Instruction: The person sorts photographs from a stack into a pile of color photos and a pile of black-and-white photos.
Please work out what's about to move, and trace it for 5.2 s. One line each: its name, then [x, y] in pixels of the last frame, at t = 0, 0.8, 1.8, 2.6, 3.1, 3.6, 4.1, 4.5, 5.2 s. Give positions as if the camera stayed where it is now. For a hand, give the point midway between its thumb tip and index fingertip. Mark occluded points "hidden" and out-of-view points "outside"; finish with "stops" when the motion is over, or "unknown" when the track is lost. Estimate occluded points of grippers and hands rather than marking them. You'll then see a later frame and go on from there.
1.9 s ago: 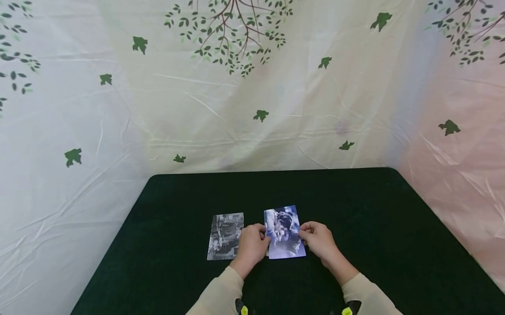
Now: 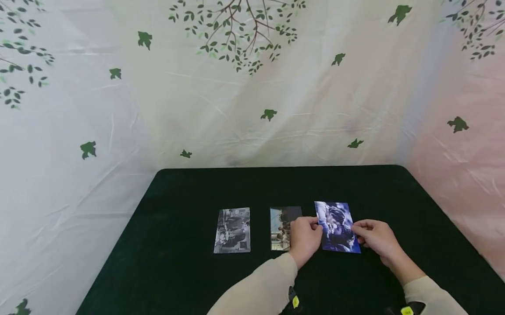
blue and white photo: [337, 227] [352, 261] [361, 249] [353, 247] stops
color outdoor scene photo: [286, 228] [286, 228] [286, 228] [286, 228] [286, 228] [286, 228] [286, 228] [289, 243] [289, 243]
left hand: [321, 220] [331, 243] [332, 241] [333, 232] [287, 219] [273, 231] [274, 238] stops
right hand: [353, 226] [366, 243] [364, 237] [367, 233] [341, 223] [307, 234] [303, 241] stops

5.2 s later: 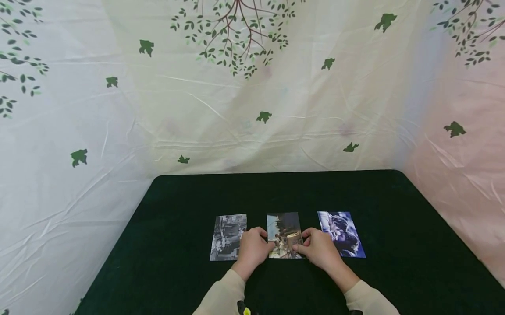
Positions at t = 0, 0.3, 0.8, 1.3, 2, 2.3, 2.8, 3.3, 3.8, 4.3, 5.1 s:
color outdoor scene photo: [285, 234] [285, 234] [285, 234] [285, 233] [287, 235] [288, 234] [291, 229] [312, 226] [339, 230] stops
left hand: [272, 240] [272, 240] [273, 238] [272, 235] [271, 232] [272, 230] [274, 226] [296, 223] [323, 224] [327, 228] [322, 237]
right hand: [298, 242] [299, 241] [299, 240] [299, 237] [303, 232] [305, 231] [307, 225] [328, 221] [354, 225] [356, 230] [355, 232]

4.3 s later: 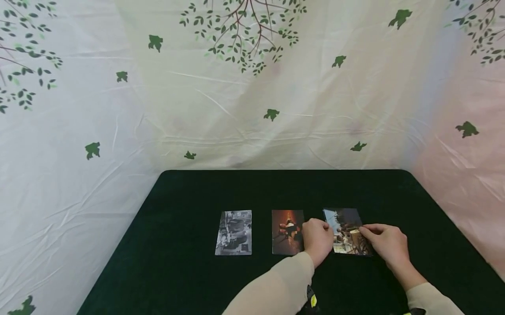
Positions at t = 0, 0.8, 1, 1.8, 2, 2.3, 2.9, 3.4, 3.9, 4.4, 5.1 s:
left hand: [333, 225] [328, 234] [329, 235] [329, 235] [329, 234] [327, 234] [328, 223] [288, 214] [269, 224] [275, 232] [277, 236]
right hand: [362, 228] [361, 230] [361, 230] [361, 231] [361, 231] [361, 231] [365, 226] [342, 222] [308, 230] [304, 234] [303, 236]

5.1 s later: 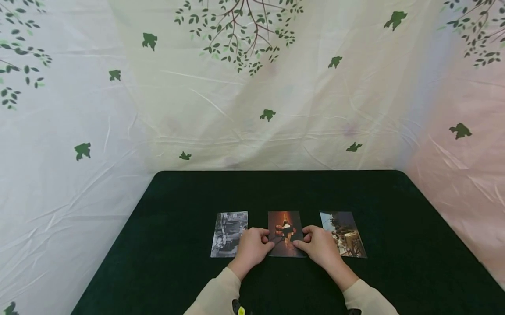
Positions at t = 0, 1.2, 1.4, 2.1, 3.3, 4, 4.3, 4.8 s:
dark photo with orange glow: [286, 234] [286, 232] [287, 231] [287, 229] [292, 223] [315, 222] [327, 220] [338, 222]
left hand: [273, 236] [273, 237] [273, 234] [270, 228] [275, 220] [298, 217] [310, 216] [320, 218]
right hand: [299, 236] [302, 233] [303, 230] [301, 226] [308, 220] [332, 218] [344, 216] [354, 217]

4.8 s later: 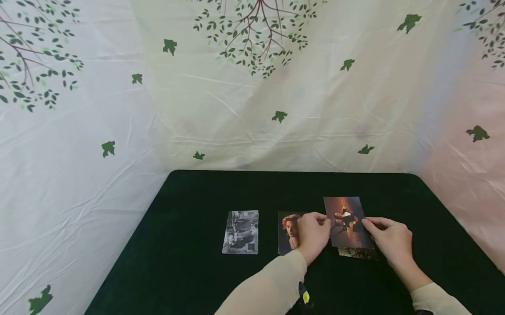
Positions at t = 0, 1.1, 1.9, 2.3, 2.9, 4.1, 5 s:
dark photo with orange glow: [348, 222] [354, 231] [354, 233] [355, 233] [354, 233] [363, 228] [363, 228]
left hand: [330, 218] [341, 228] [339, 235] [339, 234] [339, 232] [279, 219] [282, 233]
right hand: [365, 218] [371, 230] [369, 234] [369, 234] [369, 234] [320, 227] [310, 235]

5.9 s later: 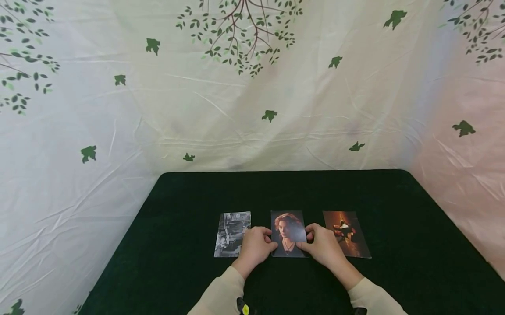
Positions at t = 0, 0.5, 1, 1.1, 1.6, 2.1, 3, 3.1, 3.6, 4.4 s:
color portrait photo of a woman: [289, 234] [290, 235] [291, 235] [291, 235] [291, 231] [304, 224] [344, 224] [345, 224] [348, 227] [348, 232]
left hand: [276, 238] [277, 238] [275, 233] [274, 233] [274, 228] [286, 221] [325, 221] [328, 221] [331, 224] [334, 229]
right hand: [302, 237] [304, 236] [307, 231] [308, 231] [308, 228] [320, 219] [360, 217] [362, 218] [363, 222] [363, 229]

